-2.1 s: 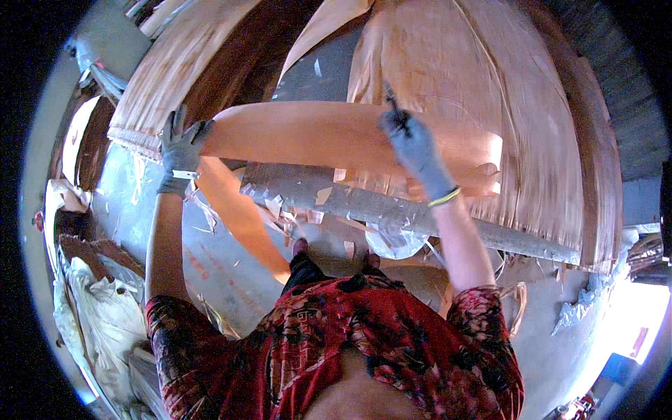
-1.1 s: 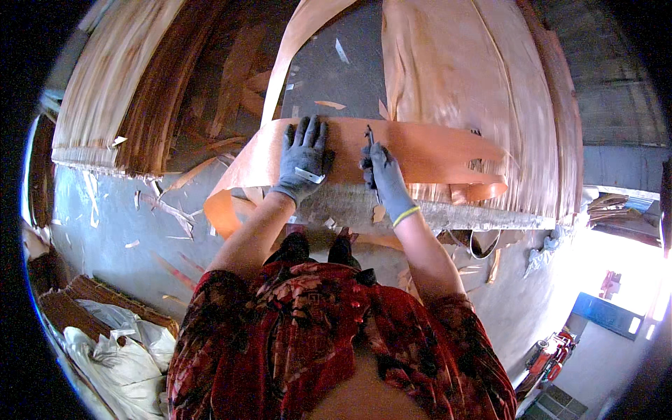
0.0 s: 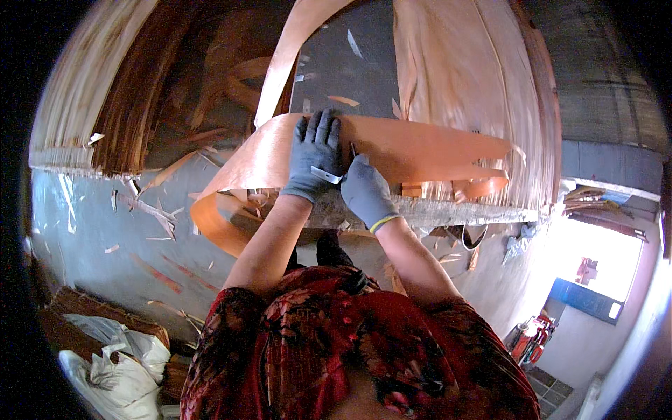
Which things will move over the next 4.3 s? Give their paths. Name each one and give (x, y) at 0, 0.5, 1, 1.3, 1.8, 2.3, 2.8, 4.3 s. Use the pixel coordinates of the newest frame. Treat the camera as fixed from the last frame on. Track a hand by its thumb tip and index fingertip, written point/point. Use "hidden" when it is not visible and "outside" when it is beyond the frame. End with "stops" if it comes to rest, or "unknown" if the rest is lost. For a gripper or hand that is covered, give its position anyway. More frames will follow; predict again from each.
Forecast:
black utility knife: (355, 163) (386, 197) (430, 193) (436, 189) (411, 188) (448, 228) (532, 157) (482, 173)
orange veneer piece: (415, 150) (409, 147) (421, 146) (439, 133) (416, 140) (415, 144) (508, 133) (457, 157)
long curled orange veneer strip: (208, 208) (214, 201) (253, 209) (253, 217) (241, 215) (257, 240) (257, 240) hidden
left hand: (346, 150)/(335, 116) (329, 143)/(329, 117) (227, 167)/(202, 137) (359, 168)/(353, 134) (363, 169)/(361, 147) (322, 146)/(288, 100) (510, 66)/(509, 58) (451, 133)/(464, 121)
right hand: (352, 174)/(361, 168) (388, 171)/(379, 183) (418, 175)/(420, 185) (437, 163)/(432, 172) (424, 165)/(417, 171) (440, 233)/(434, 216) (523, 157)/(519, 155) (480, 171)/(480, 174)

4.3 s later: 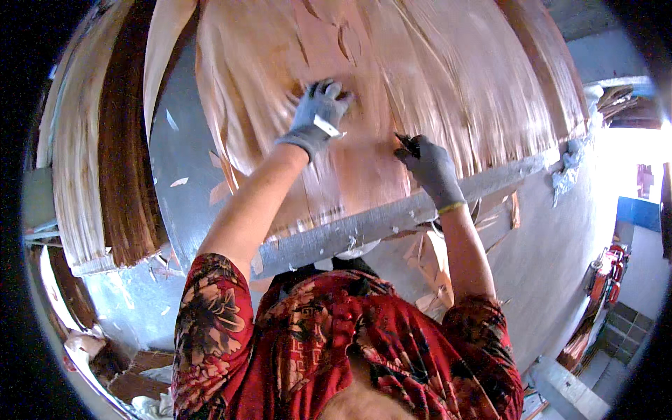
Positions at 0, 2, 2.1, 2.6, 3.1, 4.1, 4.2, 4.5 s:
black utility knife: (410, 146) (375, 141) (358, 106) (347, 104) (361, 235) (376, 45) (372, 43) (365, 29)
orange veneer piece: (362, 142) (354, 127) (356, 152) (347, 169) (359, 145) (364, 164) (367, 166) (371, 167)
ragged veneer offcut: hidden hidden hidden hidden (348, 47) (344, 7) (345, 4) outside
left hand: (336, 118)/(349, 92) (334, 103)/(335, 76) (333, 99)/(335, 76) (335, 100)/(344, 79) (334, 102)/(344, 79) (358, 114)/(354, 115) (359, 115)/(355, 114) (358, 125)/(355, 117)
right hand: (400, 147)/(410, 147) (369, 128)/(367, 134) (351, 88)/(356, 95) (343, 117)/(351, 121) (360, 244)/(366, 230) (361, 55)/(380, 53) (357, 58)/(378, 52) (354, 43)/(375, 39)

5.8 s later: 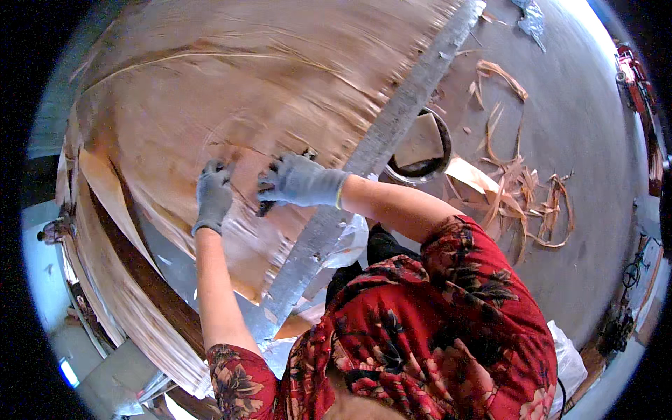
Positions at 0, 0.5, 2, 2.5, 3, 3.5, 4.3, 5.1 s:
white paper tape strip: hidden (379, 202) (399, 178) (408, 185) (442, 158) (426, 147) (396, 266) (359, 108)
left hand: (226, 177)/(233, 164) (236, 191)/(232, 170) (424, 219)/(403, 181) (418, 205)/(412, 202) (445, 162)/(439, 162) (404, 161)/(398, 164) (377, 300)/(374, 300) (301, 199)/(297, 200)
right hand: (279, 196)/(266, 195) (390, 219)/(383, 206) (426, 196)/(414, 173) (447, 189)/(434, 178) (455, 160)/(435, 138) (428, 177)/(419, 150) (412, 257)/(384, 245) (335, 149)/(304, 136)

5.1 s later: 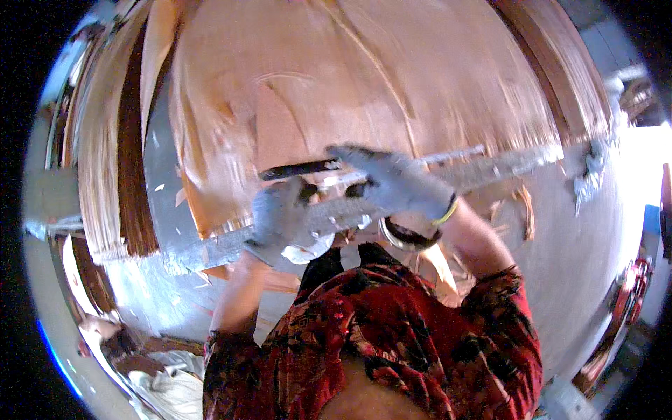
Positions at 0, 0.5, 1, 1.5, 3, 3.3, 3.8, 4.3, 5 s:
white paper tape strip: (404, 164) (321, 104) (283, 94) (301, 90) (291, 199) (275, 203) (290, 198) (307, 197) (343, 185)
left hand: (306, 190)/(301, 188) (299, 150)/(279, 109) (294, 139)/(272, 100) (288, 108)/(291, 91) (251, 215)/(213, 202) (282, 227)/(249, 210) (282, 223)/(252, 206) (281, 226)/(252, 209) (339, 223)/(336, 196)
right hand: (362, 179)/(349, 150) (311, 100)/(317, 104) (278, 91)/(299, 90) (310, 87)/(318, 86) (305, 196)/(305, 193) (281, 196)/(290, 194) (305, 194)/(314, 192) (326, 192)/(335, 189) (352, 184)/(356, 180)

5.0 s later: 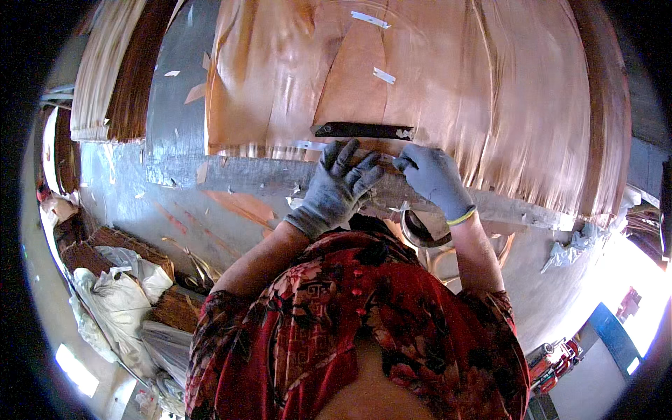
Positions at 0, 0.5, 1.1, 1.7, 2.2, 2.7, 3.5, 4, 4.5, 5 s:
white paper tape strip: (391, 159) (395, 166) (334, 84) (407, 193) (418, 227) (427, 213) (347, 213) (202, 124) (217, 120) (208, 120)
long pale veneer sheet: outside outside outside outside outside outside outside outside outside (193, 8)
left hand: (368, 194)/(382, 168) (363, 200)/(373, 162) (324, 122)/(311, 81) (359, 110)/(359, 72) (394, 63)/(396, 25) (396, 178)/(419, 150) (224, 195)/(170, 170) (166, 177)/(160, 170) (198, 100)/(214, 101) (158, 113)/(161, 107)
right hand: (401, 162)/(405, 158) (387, 135)/(388, 135) (339, 82)/(357, 84) (401, 149)/(406, 156) (438, 196)/(435, 194) (441, 179)/(440, 184) (352, 186)/(351, 168) (191, 97)/(191, 103) (217, 101)/(218, 108) (204, 100)/(206, 105)

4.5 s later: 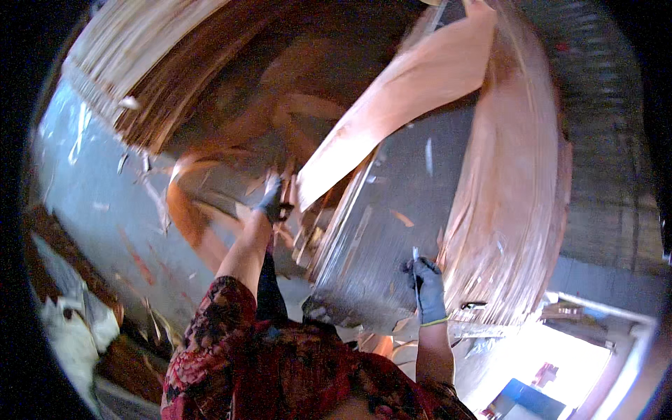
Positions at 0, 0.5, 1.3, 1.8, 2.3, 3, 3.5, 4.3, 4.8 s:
white paper tape strip: (417, 278) (404, 273) (434, 338) (424, 324) (402, 293) (406, 318) (400, 314) (398, 307) (397, 304)
long pale veneer sheet: (404, 89) (377, 94) (424, 188) (411, 179) (395, 176) (380, 172) (375, 171) (393, 205) (400, 211)
left hand: (277, 178)/(283, 183) (244, 177)/(251, 172) (346, 280)/(353, 284) (384, 261)/(409, 235) (389, 263)/(403, 233) (397, 265)/(433, 242) (400, 257)/(438, 238) (358, 293)/(383, 265) (364, 293)/(378, 284)
right hand: (416, 260)/(409, 263) (404, 252)/(396, 254) (452, 323)/(445, 323) (433, 308)/(428, 306) (397, 299)/(404, 292) (414, 298)/(414, 292) (402, 292)/(398, 290) (401, 288)/(397, 285) (402, 284)/(396, 282)

